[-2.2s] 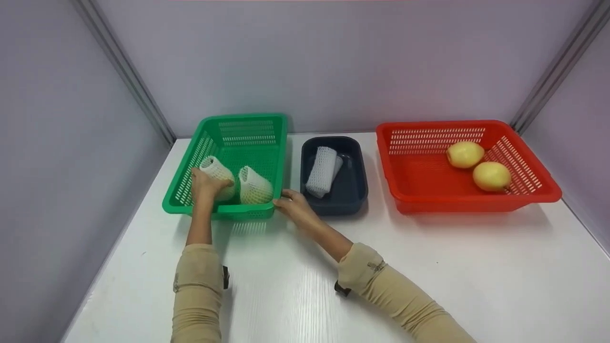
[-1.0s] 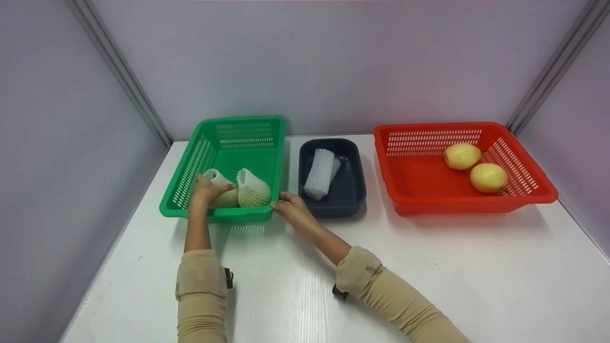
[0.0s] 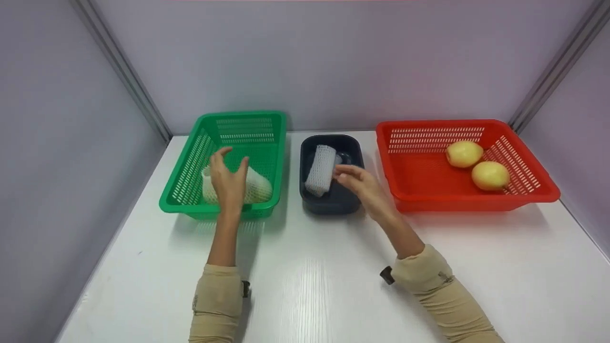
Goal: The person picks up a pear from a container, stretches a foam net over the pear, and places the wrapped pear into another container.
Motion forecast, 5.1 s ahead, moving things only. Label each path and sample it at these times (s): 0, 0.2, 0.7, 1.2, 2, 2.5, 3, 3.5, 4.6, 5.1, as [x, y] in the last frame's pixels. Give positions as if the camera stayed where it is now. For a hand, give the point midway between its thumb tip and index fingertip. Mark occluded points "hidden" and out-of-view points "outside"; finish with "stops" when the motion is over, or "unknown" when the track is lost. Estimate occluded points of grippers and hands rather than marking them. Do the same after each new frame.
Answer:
yellow pear: [491, 175] [491, 175] [491, 175] [491, 175] [491, 175] [491, 175] [487, 176] [481, 180] [464, 171] [445, 166]
left hand: [240, 153] [279, 154] [378, 177] [400, 182] [400, 182] [398, 182] [399, 182] stops
right hand: [337, 172] [368, 161] [413, 161] [412, 160] [468, 142] [478, 163] [477, 169] [471, 175] [454, 166] [435, 160]

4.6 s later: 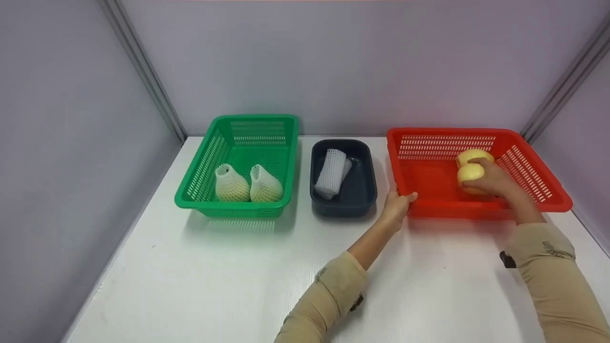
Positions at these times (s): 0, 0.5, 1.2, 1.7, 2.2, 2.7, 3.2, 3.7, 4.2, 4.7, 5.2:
yellow pear: [474, 177] [455, 172] [431, 170] [409, 178] [394, 182] [374, 182] [366, 185] [361, 190] [356, 207] [349, 227] [350, 239]
left hand: [412, 188] [412, 188] [400, 184] [402, 183] [393, 181] [368, 179] [359, 183] [354, 186] [352, 202] [345, 225] [345, 238]
right hand: [464, 173] [445, 166] [421, 166] [399, 174] [383, 176] [383, 166] [371, 182] [361, 189] [356, 207] [348, 228] [347, 241]

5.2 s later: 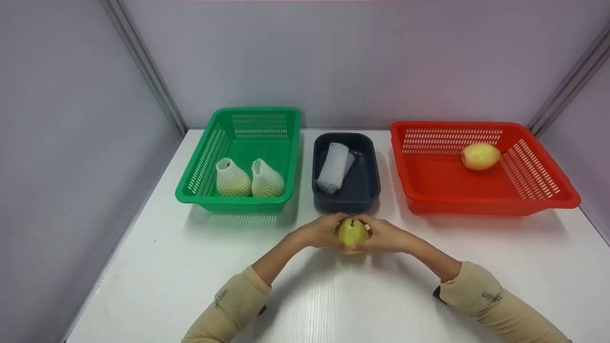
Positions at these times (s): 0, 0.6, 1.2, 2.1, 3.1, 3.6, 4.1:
white foam net sleeve: [333, 166] [333, 166] [333, 166] [333, 166] [333, 166] [333, 167] [344, 151]
left hand: [348, 234] [354, 239] [350, 238] [322, 187] [318, 193] stops
right hand: [350, 236] [349, 239] [349, 238] [361, 211] [344, 173] [341, 179] [353, 171]

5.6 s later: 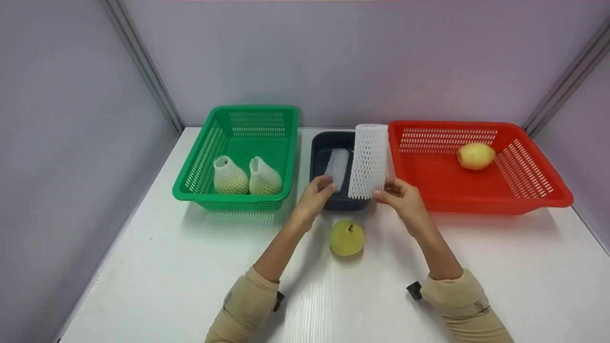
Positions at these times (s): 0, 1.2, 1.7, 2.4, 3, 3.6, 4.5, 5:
white foam net sleeve: [368, 162] [365, 172] [364, 183] [357, 194] [349, 198] [349, 203] [345, 217] [348, 221]
left hand: [330, 181] [348, 191] [347, 192] [347, 191] [344, 195] [343, 190] [329, 216] [330, 220]
right hand: [374, 187] [368, 194] [365, 199] [366, 195] [371, 201] [370, 200] [360, 221] [364, 225]

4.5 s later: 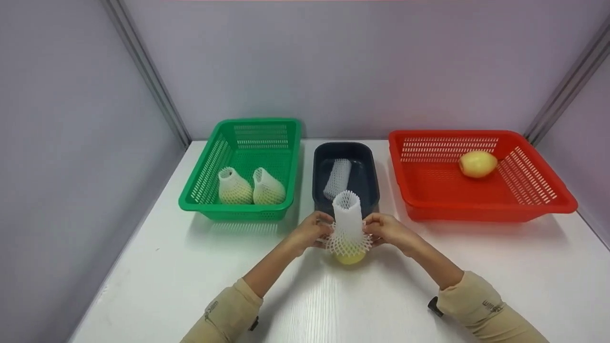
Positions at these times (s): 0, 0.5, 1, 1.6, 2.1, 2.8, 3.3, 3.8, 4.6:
yellow pear: [350, 250] [350, 250] [350, 250] [351, 248] [351, 248] [354, 249] [352, 249] [355, 213] [367, 164]
white foam net sleeve: [348, 226] [351, 229] [352, 231] [352, 232] [351, 236] [353, 239] [352, 241] [356, 207] [367, 158]
left hand: [332, 225] [333, 229] [331, 232] [345, 240] [342, 248] [345, 245] [345, 249] [349, 219] [355, 171]
right hand: [363, 229] [367, 234] [368, 234] [356, 238] [357, 245] [356, 245] [355, 247] [361, 219] [377, 175]

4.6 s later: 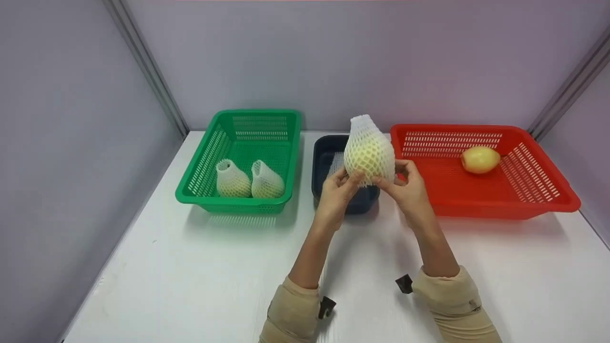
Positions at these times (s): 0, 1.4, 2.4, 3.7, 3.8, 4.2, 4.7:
yellow pear: [368, 159] [371, 167] [376, 170] [367, 175] [367, 173] [368, 171] [379, 169]
white foam net sleeve: [368, 152] [371, 162] [375, 166] [369, 175] [369, 174] [370, 171] [380, 164]
left hand: [356, 166] [363, 177] [360, 176] [364, 177] [363, 174] stops
right hand: [379, 170] [385, 165] [389, 165] [389, 173] [386, 175] [373, 178] [398, 162]

